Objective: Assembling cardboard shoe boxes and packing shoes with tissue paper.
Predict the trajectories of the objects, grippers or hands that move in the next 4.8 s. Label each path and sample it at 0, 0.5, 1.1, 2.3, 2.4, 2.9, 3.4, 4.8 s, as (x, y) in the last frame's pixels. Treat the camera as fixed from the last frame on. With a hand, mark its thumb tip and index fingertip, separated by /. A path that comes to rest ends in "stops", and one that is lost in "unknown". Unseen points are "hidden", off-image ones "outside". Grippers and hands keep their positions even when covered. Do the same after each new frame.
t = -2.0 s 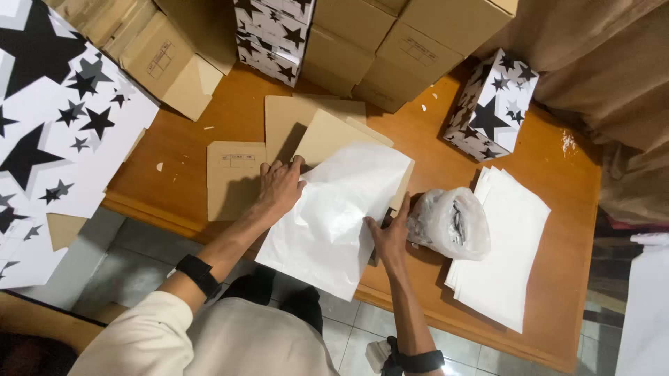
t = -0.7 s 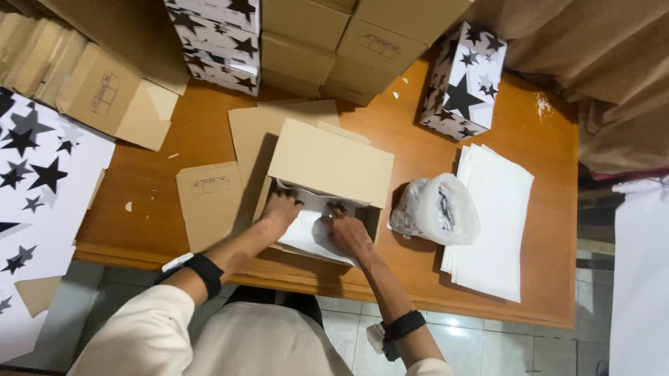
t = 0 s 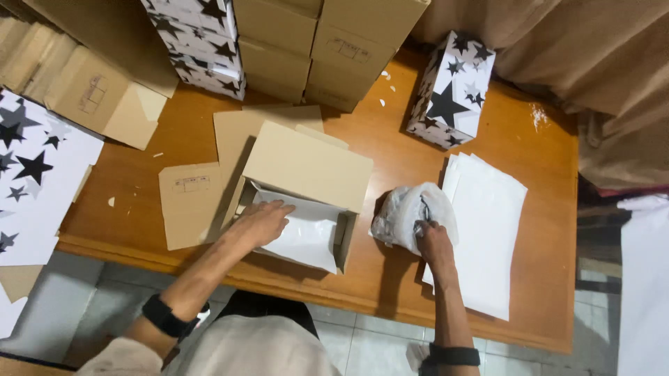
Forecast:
brown cardboard shoe box: (301, 194) (301, 194) (301, 194) (298, 210) (300, 205) (280, 233) (282, 227) (313, 213)
white tissue paper sheet: (301, 230) (302, 227) (294, 220) (279, 230) (279, 230) hidden hidden hidden
left hand: (284, 222)/(291, 207) (282, 199)/(291, 186) (248, 218)/(255, 195) (264, 170)/(249, 142) (260, 153)/(257, 129) (255, 265)/(243, 191) (259, 252)/(241, 217) (279, 256)/(272, 230)
right hand: (420, 233)/(417, 223) (390, 217)/(390, 210) (334, 238)/(343, 219) (377, 198)/(382, 186) (403, 186)/(392, 180) (300, 279)/(323, 228) (309, 272)/(315, 246) (311, 290)/(342, 254)

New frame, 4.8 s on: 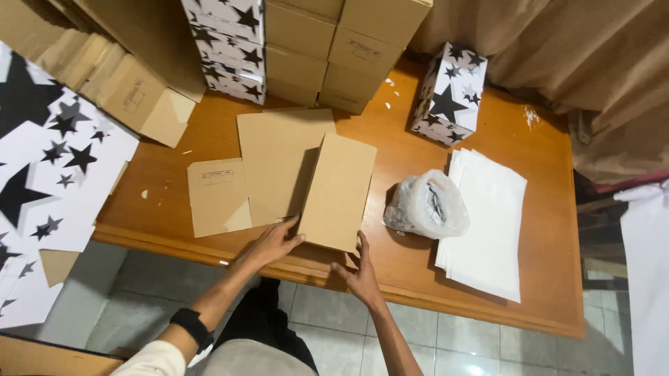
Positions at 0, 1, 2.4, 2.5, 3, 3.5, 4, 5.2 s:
brown cardboard shoe box: (337, 192) (382, 139) (410, 84) (405, 89) stops
brown cardboard shoe box: (267, 167) (267, 167) (267, 167) (267, 167) (266, 174) (268, 172) (286, 186) (268, 189)
left hand: (304, 236)/(296, 215) (349, 196)/(357, 188) (373, 158)/(378, 129) (350, 172)/(348, 148) (229, 208)/(196, 182) (232, 212)/(200, 173) (248, 214)/(254, 209) (243, 194)/(240, 162)
right hand: (335, 264)/(363, 231) (376, 210)/(375, 189) (377, 149)/(402, 119) (365, 148)/(396, 122) (329, 196)/(347, 180) (358, 193)/(367, 180) (392, 208)/(362, 179) (347, 225)/(354, 192)

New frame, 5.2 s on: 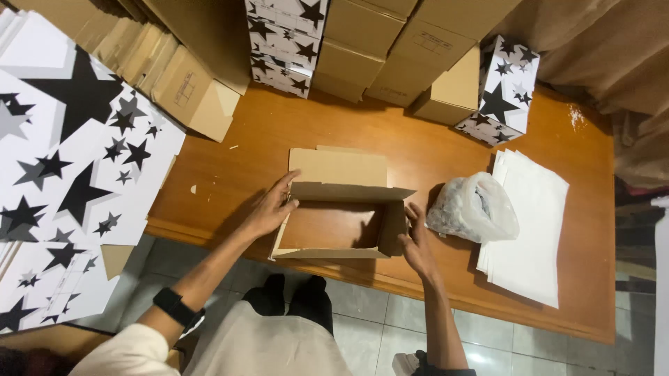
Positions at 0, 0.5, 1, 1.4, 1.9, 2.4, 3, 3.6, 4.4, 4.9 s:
brown cardboard shoe box: (340, 209) (340, 216) (328, 212) (323, 216) (332, 219) (323, 212) (355, 197) (372, 192) (376, 223) (366, 228)
left hand: (299, 206)/(293, 172) (322, 237)/(315, 206) (318, 223)/(330, 205) (325, 252)/(328, 207) (316, 235)/(324, 210) (293, 231)/(272, 201) (315, 190)/(285, 165) (325, 181)/(297, 163) (329, 187)/(317, 187) (328, 183)/(315, 183)
right hand: (398, 237)/(406, 205) (415, 245)/(424, 224) (377, 227)/(374, 211) (354, 258)/(365, 213) (365, 238)/(388, 199) (368, 233)/(372, 209) (380, 248)/(386, 217) (396, 218)/(427, 199) (441, 217)/(435, 217) (415, 218)/(425, 211)

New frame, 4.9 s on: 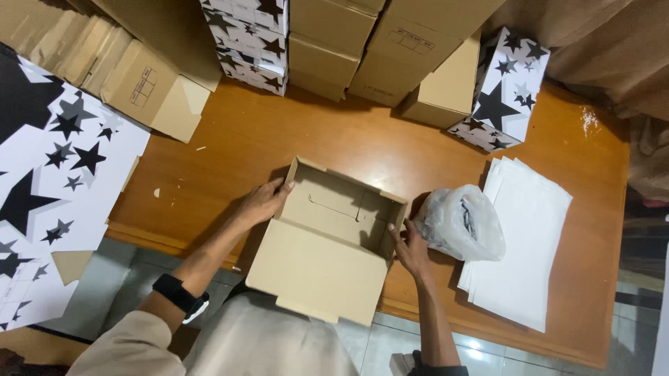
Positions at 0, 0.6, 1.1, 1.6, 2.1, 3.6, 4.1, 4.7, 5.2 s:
brown cardboard shoe box: (332, 238) (329, 203) (356, 173) (360, 188) (327, 201) (281, 223) (308, 198) (314, 185) (314, 185)
white tissue paper sheet: (523, 243) (523, 243) (523, 243) (523, 243) (523, 243) (523, 243) (523, 243) (501, 243) (509, 257)
left hand: (294, 187)/(284, 184) (266, 190)/(249, 157) (295, 222)/(281, 216) (310, 240)/(315, 235) (268, 201)/(272, 179) (280, 242)/(269, 186) (300, 190)/(296, 160) (395, 276)/(391, 255) (460, 305)/(445, 281)
right hand: (390, 228)/(404, 219) (414, 232)/(408, 224) (398, 234)/(376, 238) (376, 240)/(391, 220) (387, 228)/(400, 215) (332, 264)/(353, 235) (397, 246)/(399, 248) (507, 303)/(531, 304) (524, 312)/(524, 317)

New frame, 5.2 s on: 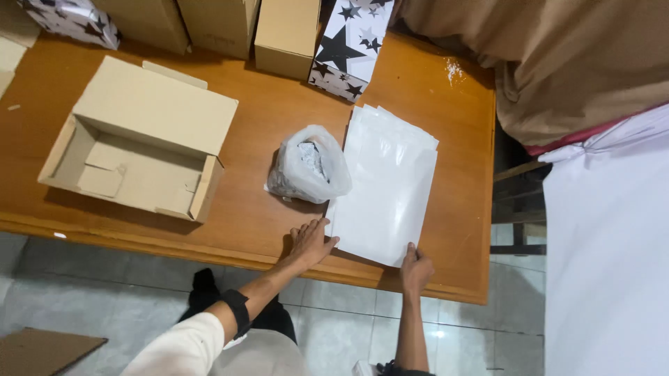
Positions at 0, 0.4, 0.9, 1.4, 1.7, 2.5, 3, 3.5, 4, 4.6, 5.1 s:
white tissue paper sheet: (385, 190) (403, 235) (278, 203) (129, 160) (160, 150) (191, 168) (185, 170) (163, 156) (154, 162) stops
small white sachet: hidden hidden hidden hidden hidden hidden hidden hidden hidden (327, 169) (311, 163)
left hand: (337, 240)/(327, 222) (360, 233)/(351, 235) (240, 188)/(239, 182) (91, 139)/(63, 102) (150, 183)/(154, 174) (160, 169)/(179, 166) (149, 179)/(169, 170) (169, 176)/(168, 174) (294, 181)/(310, 175) (311, 179)/(317, 164) (290, 176)/(298, 162)
right hand: (410, 245)/(414, 252) (440, 258)/(425, 255) (362, 203)/(335, 195) (208, 172)/(227, 139) (183, 180)/(175, 170) (226, 180)/(226, 179) (212, 189)/(215, 175) (219, 171)/(223, 164) (338, 173)/(334, 159) (324, 173)/(327, 164) (314, 159)/(314, 151)

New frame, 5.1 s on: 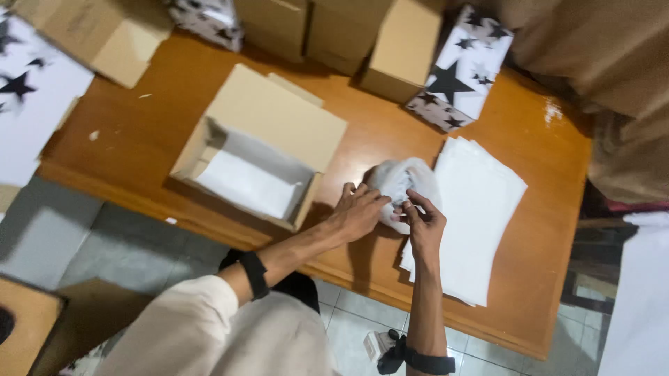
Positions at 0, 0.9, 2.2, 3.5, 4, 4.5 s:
white tissue paper sheet: (254, 175) (263, 172) (263, 177) (271, 176) (268, 178) (262, 181)
left hand: (377, 213)/(387, 200) (246, 178)/(250, 172) (254, 195)/(252, 192) (251, 170)/(250, 136) (235, 165)/(249, 136) (235, 166)/(253, 149)
right hand: (406, 201)/(406, 192) (280, 196)/(289, 193) (276, 202)/(276, 197) (300, 185)/(304, 181) (304, 181)/(303, 168) (286, 197)/(284, 190)

